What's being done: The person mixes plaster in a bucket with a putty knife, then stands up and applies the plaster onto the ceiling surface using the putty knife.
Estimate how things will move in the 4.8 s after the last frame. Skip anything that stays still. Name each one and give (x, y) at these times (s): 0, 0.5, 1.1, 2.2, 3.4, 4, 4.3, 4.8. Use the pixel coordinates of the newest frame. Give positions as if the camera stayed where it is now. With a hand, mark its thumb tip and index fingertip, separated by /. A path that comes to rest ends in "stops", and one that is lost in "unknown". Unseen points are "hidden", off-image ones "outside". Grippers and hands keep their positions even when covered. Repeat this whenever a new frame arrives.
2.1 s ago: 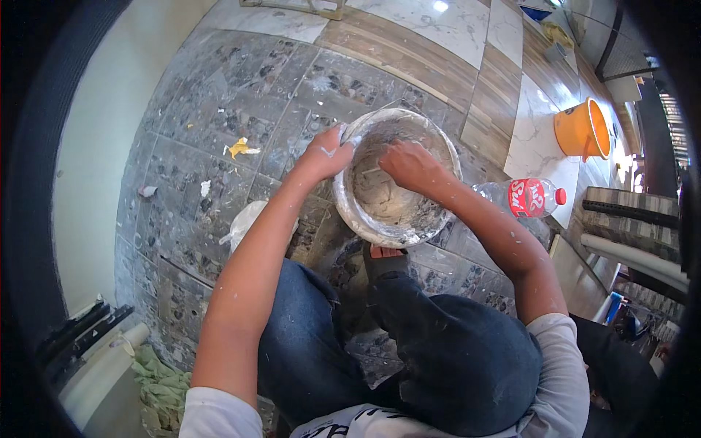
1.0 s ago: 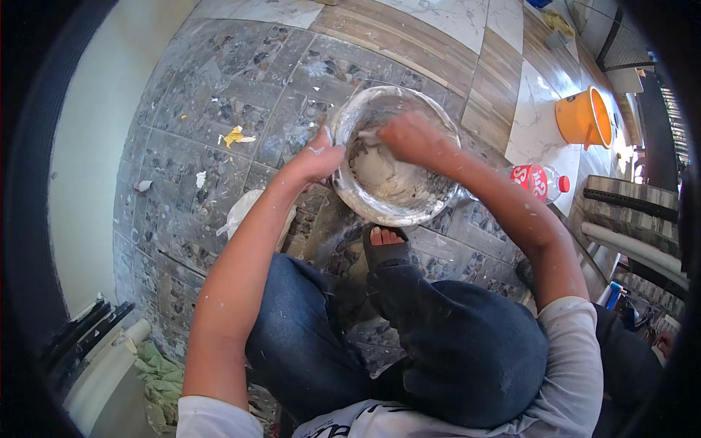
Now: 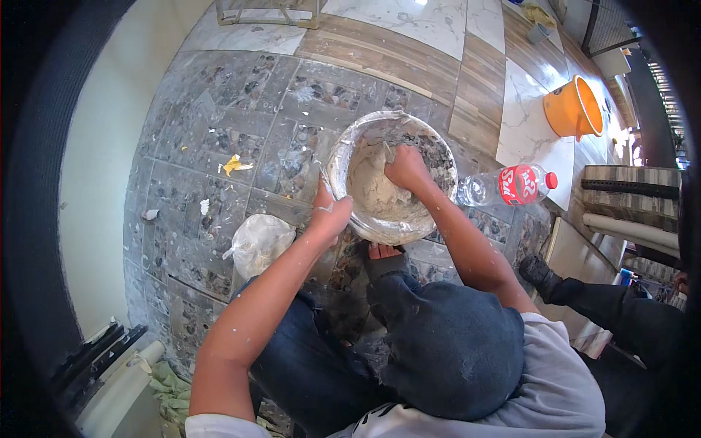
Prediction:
putty knife: (388, 154) (376, 199) (362, 201) (362, 203) (380, 191) (362, 194) (365, 174) (375, 177)
left hand: (347, 196)/(328, 167) (340, 189)/(325, 160) (339, 185)/(323, 155) (342, 158)/(343, 130) (337, 180)/(333, 160) (333, 178)/(328, 154) (337, 177)/(336, 154) (342, 173)/(339, 153)
right hand: (393, 164)/(396, 158) (396, 197)/(388, 189) (382, 199)/(385, 197) (382, 202)/(378, 200) (365, 180)/(367, 177) (378, 194)/(379, 189) (380, 187)/(379, 185) (391, 185)/(389, 184)

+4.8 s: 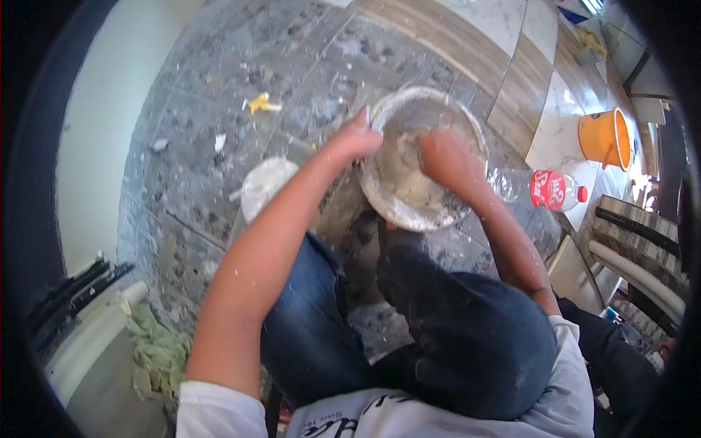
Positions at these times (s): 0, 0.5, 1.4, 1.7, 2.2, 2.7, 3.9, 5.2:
putty knife: (412, 145) (413, 140) (414, 143) (418, 147) (403, 177) (421, 137) (401, 167) (391, 159)
left hand: (379, 133)/(377, 112) (379, 131)/(379, 111) (385, 130)/(377, 105) (391, 137)/(382, 108) (385, 134)/(376, 105) (384, 136)/(376, 106) (381, 137)/(364, 105) (376, 171)/(373, 170)
right hand: (427, 156)/(425, 155) (429, 147)/(430, 145) (429, 151)/(427, 149) (436, 149)/(435, 146) (423, 181)/(422, 178) (432, 150)/(435, 150) (413, 177)/(415, 167) (409, 168)/(410, 159)

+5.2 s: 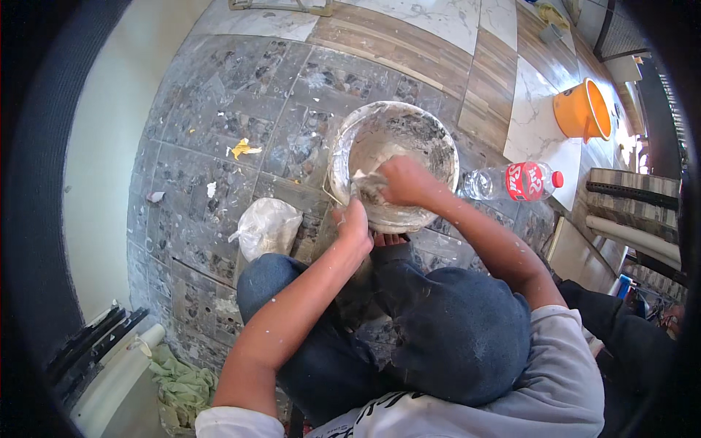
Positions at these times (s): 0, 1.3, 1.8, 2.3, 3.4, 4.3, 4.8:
putty knife: (368, 182) (394, 140) (360, 178) (355, 151) (378, 149) (370, 157) (367, 156)
left hand: (356, 196)/(355, 194) (325, 148)/(293, 131) (330, 157)/(321, 130) (331, 155)/(327, 128) (334, 195)/(317, 194) (340, 171)/(318, 157) (339, 169)/(319, 157)
right hand: (387, 188)/(387, 178) (395, 149)/(400, 144) (373, 186)/(373, 178) (369, 154)/(367, 148) (393, 152)/(398, 147) (383, 163)/(384, 158) (381, 159)/(382, 154)

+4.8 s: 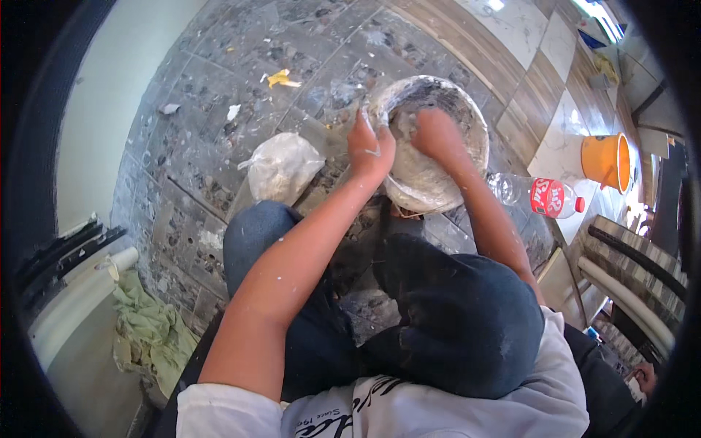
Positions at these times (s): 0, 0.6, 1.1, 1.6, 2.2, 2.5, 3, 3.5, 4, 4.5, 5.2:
plaster-coated bucket: (428, 146) (428, 142) (425, 137) (427, 138) (424, 132) (425, 133) (428, 130) (427, 131) (429, 129) (422, 123) (427, 128)
putty knife: (409, 123) (402, 154) (411, 116) (388, 146) (412, 113) (417, 114) (406, 145) (399, 136) (401, 127) (395, 121) (420, 113)
left hand: (382, 124)/(363, 107) (381, 129)/(361, 110) (375, 141)/(351, 127) (388, 172)/(383, 170) (403, 171)/(395, 169) (383, 108)/(352, 92) (373, 124)/(359, 101) (374, 138)/(351, 122) (376, 137)/(351, 121) (389, 156)/(376, 147) (379, 113)/(373, 91)
right hand: (422, 130)/(424, 125) (412, 162)/(414, 153) (420, 127)/(419, 124) (403, 152)/(404, 148) (422, 124)/(421, 125) (431, 132)/(430, 133) (420, 152)/(421, 146) (414, 140)/(414, 135) (416, 144)/(417, 139) (408, 133)/(409, 127) (421, 123)/(425, 122)

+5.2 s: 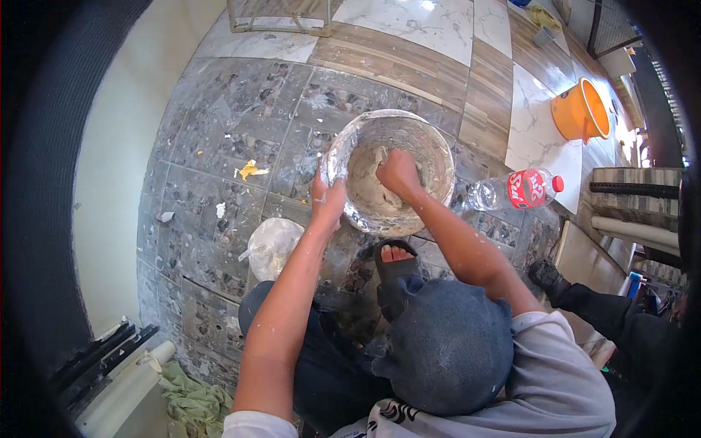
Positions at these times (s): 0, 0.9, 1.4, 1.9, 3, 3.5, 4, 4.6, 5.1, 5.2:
plaster-coated bucket: (389, 173) (388, 170) (386, 170) (385, 183) (383, 180) (384, 180) (383, 164) (316, 103) outside hidden
putty knife: (381, 159) (369, 163) (364, 175) (381, 158) (366, 179) (389, 165) (383, 151) (320, 80) outside hidden
left hand: (340, 177)/(330, 157) (338, 178)/(324, 160) (343, 196)/(321, 184) (375, 229)/(368, 227) (329, 188)/(321, 180) (337, 191)/(318, 187) (336, 165)/(333, 161) (237, 148)/(241, 150) (87, 50)/(122, 69) unknown
right hand: (385, 168)/(388, 165) (380, 175)/(380, 174) (380, 184)/(379, 179) (394, 170)/(395, 170) (377, 186)/(377, 182) (395, 171)/(398, 170) (400, 167)/(405, 160) (373, 121)/(389, 118) outside/(516, 5) unknown

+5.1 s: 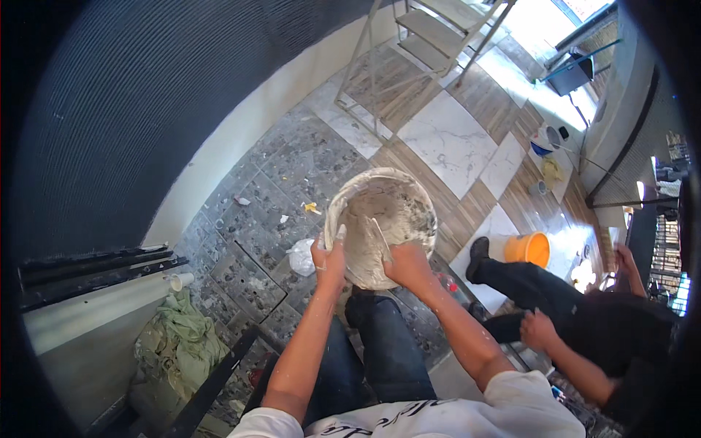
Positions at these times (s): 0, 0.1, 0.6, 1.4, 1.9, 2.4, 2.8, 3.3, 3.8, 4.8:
plaster-coated bucket: (380, 228) (387, 231) (456, 240) (559, 129) (577, 87) (566, 52) (567, 24) (572, 10) (568, 3) (580, 20)
putty knife: (380, 238) (390, 230) (450, 250) (562, 133) (579, 85) (574, 45) (574, 22) (575, 12) (568, 8) (576, 21)
left hand: (340, 230)/(337, 224) (346, 230)/(342, 224) (410, 235)/(398, 221) (534, 92)/(521, 84) (558, 59)/(550, 58) (552, 32)/(541, 32) (556, 9)/(551, 10) outside outside (577, 13)/(575, 16)
right hand: (387, 259)/(397, 256) (399, 260)/(408, 258) (458, 287)/(467, 282) (563, 157)/(566, 166) (582, 96)/(583, 103) (578, 50)/(579, 56) (576, 26)/(578, 32) (574, 14)/(576, 18) (567, 6)/(567, 10) (579, 22)/(581, 27)

